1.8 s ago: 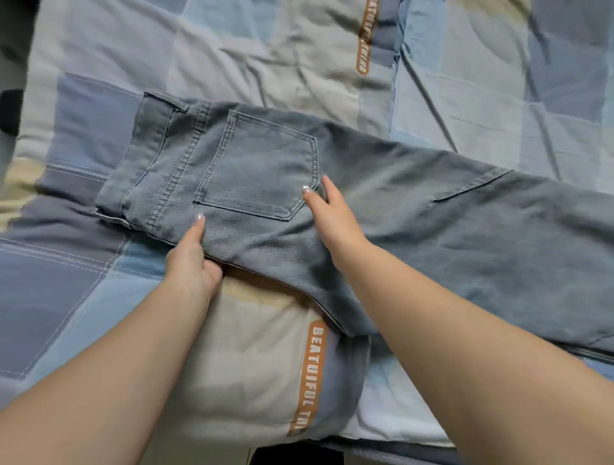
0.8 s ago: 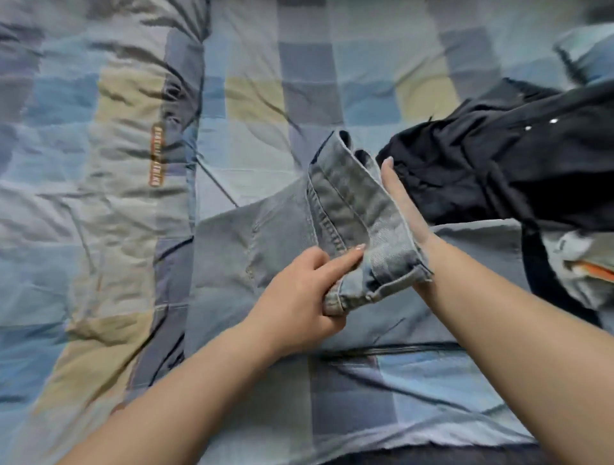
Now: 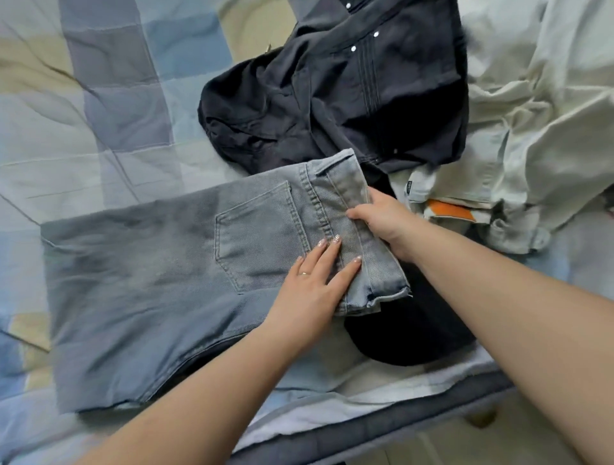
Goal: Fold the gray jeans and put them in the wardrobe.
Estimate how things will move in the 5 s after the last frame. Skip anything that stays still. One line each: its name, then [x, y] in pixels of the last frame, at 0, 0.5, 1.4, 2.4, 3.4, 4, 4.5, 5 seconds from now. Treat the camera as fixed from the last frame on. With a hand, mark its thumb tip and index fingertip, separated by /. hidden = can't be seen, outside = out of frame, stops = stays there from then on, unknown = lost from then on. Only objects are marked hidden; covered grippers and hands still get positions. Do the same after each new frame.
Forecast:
gray jeans: [216, 278] [215, 273] [178, 291] [80, 369] [246, 304] [242, 307] [237, 303] [231, 307]
left hand: [329, 292]/[349, 264] [195, 310]/[186, 281] [37, 321]/[49, 300] outside/[55, 288] [219, 329]/[216, 282] [198, 294]/[172, 254] [194, 379]/[188, 334] [166, 313]/[172, 317]
right hand: [346, 214]/[336, 198] [306, 226]/[315, 195] [203, 271]/[221, 245] [107, 309]/[101, 305] [312, 311]/[326, 283] [271, 284]/[286, 242] [301, 320]/[316, 279] [283, 297]/[279, 292]

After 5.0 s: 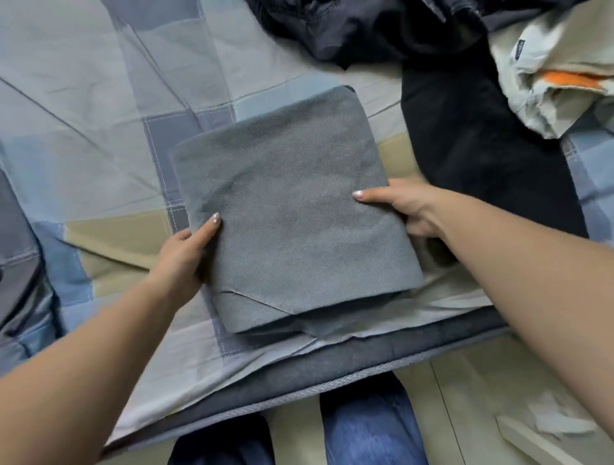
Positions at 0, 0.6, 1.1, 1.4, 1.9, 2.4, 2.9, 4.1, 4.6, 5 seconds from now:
gray jeans: [293, 211] outside hidden hidden hidden hidden hidden outside outside outside
left hand: [221, 217]/[227, 224] outside/[129, 456] unknown
right hand: [353, 198]/[347, 194] outside unknown

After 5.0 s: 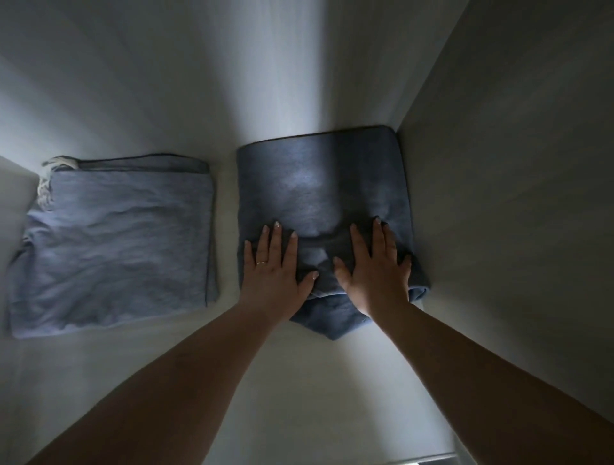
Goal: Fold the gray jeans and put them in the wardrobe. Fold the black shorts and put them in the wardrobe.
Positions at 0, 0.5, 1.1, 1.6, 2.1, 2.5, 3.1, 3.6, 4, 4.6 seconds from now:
gray jeans: [326, 222] [325, 225] [325, 254] [325, 254] hidden hidden hidden hidden hidden hidden
left hand: [312, 273]/[286, 244] [306, 258]/[291, 227] outside unknown
right hand: [334, 258]/[355, 222] [346, 250]/[357, 224] outside unknown

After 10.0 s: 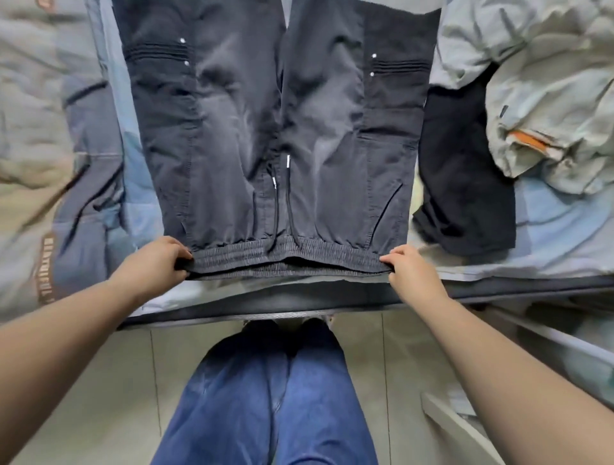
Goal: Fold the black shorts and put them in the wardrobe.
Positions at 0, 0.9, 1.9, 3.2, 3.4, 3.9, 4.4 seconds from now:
black cargo shorts: [283, 134] [270, 149] [265, 132] [355, 154] [358, 158] [355, 184] [361, 208]
left hand: [186, 275]/[190, 260] [189, 237]/[168, 206] [242, 220]/[233, 177] [321, 248]/[293, 232] [329, 254]/[319, 250] [316, 273]/[317, 278] [313, 257]/[305, 237]
right hand: [394, 272]/[381, 259] [191, 167]/[181, 146] [185, 111]/[180, 92] [384, 259]/[387, 262] [394, 251]/[392, 253] [388, 276]/[380, 275] [422, 278]/[422, 253]

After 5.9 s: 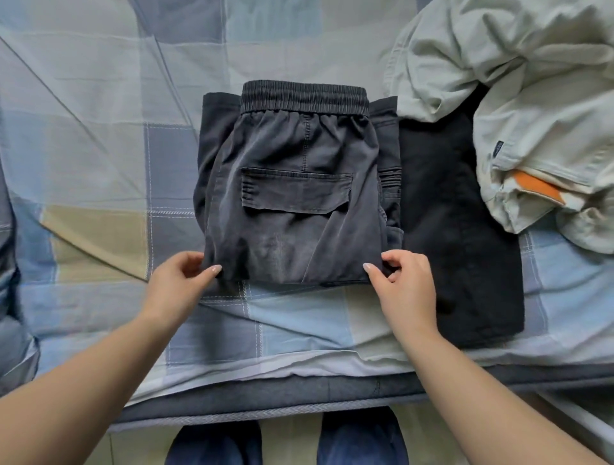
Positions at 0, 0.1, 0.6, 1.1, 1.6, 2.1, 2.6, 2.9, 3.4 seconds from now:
black cargo shorts: [299, 187] [299, 187] [297, 197] [300, 198] [296, 195] [292, 213] [283, 259] [295, 293] hidden
left hand: [220, 266]/[213, 263] [212, 259]/[206, 264] [258, 225]/[254, 191] [268, 195]/[249, 151] [253, 172]/[237, 179] [247, 199]/[235, 197] [222, 239]/[220, 232] [188, 254]/[193, 230] unknown
right hand: [366, 264]/[378, 259] [372, 262]/[380, 268] [333, 220]/[339, 189] [341, 200]/[355, 154] [356, 193]/[356, 202] [356, 216]/[356, 211] [349, 254]/[352, 236] [409, 300]/[412, 268] unknown

